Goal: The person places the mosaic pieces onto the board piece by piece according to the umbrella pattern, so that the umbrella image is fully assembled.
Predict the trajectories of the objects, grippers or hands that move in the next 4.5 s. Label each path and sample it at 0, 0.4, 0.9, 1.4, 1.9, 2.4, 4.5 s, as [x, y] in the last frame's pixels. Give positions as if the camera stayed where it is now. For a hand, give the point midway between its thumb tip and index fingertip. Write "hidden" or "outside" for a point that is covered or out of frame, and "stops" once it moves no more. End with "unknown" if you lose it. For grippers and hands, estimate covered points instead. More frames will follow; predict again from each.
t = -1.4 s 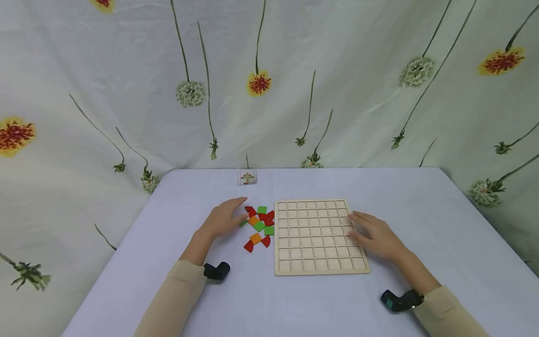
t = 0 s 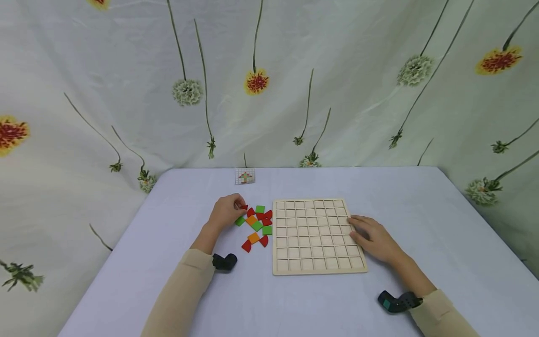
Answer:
red triangle mosaic piece: [244, 207] [247, 205] [259, 201] [275, 197] [290, 197] [304, 200] [312, 205]
left hand: [235, 208] [237, 207] [249, 202] [264, 199] [279, 198] [292, 201] [301, 204]

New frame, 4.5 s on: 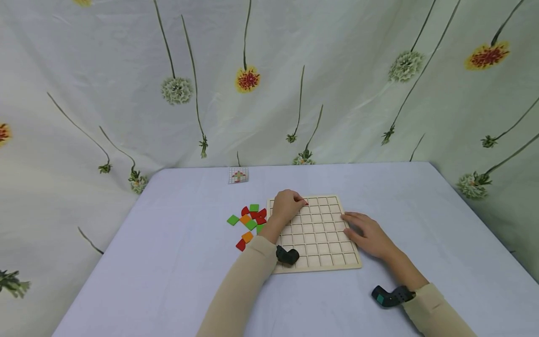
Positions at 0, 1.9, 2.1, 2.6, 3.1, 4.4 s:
red quarter-circle mosaic piece: [245, 212] [245, 212] [245, 212] [243, 209] [242, 208] [269, 203]
left hand: [295, 202] [240, 203] [237, 205] [238, 208] [238, 208] [263, 203]

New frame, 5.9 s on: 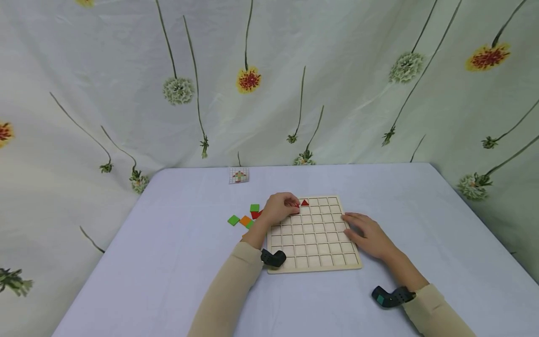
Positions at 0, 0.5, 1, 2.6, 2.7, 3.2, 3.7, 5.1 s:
green square mosaic piece: [254, 208] [254, 208] [254, 208] [254, 208] [254, 208] [254, 207] [255, 206] [296, 208]
left hand: [289, 207] [290, 208] [289, 209] [250, 203] [248, 203] [245, 206] [246, 203] [287, 204]

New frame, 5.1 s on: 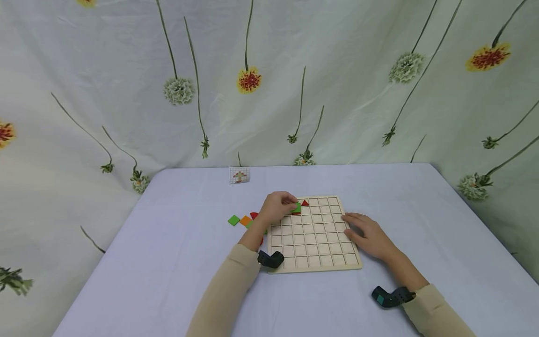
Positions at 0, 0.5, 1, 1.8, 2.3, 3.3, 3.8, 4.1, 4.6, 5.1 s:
left hand: [287, 204] [296, 206] [297, 206] [295, 208] [278, 207] [246, 212] [247, 214] [246, 214] [246, 214] [255, 207]

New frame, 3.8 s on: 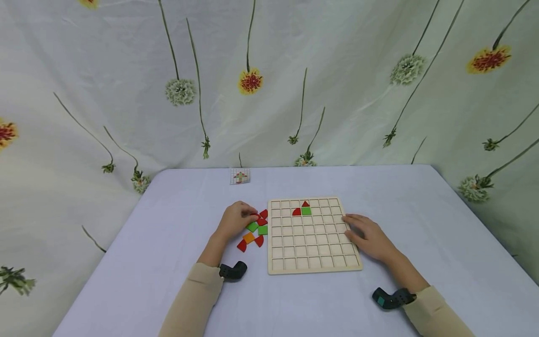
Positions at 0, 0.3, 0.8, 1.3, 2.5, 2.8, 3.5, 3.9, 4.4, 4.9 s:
red quarter-circle mosaic piece: [253, 214] [252, 212] [251, 212] [261, 207] [299, 207] [305, 207] [316, 210] stops
left hand: [247, 215] [247, 215] [246, 214] [256, 207] [293, 209] [299, 208] [310, 209] stops

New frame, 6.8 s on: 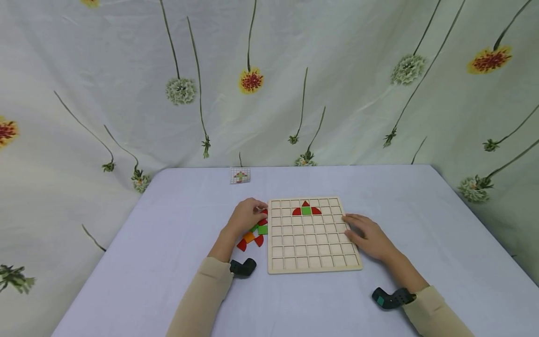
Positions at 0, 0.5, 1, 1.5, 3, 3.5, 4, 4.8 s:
red quarter-circle mosaic piece: [264, 213] [263, 212] [261, 211] [266, 209] [288, 218] stops
left hand: [257, 211] [257, 212] [254, 211] [261, 209] [278, 217] [278, 218] [277, 219] [258, 214]

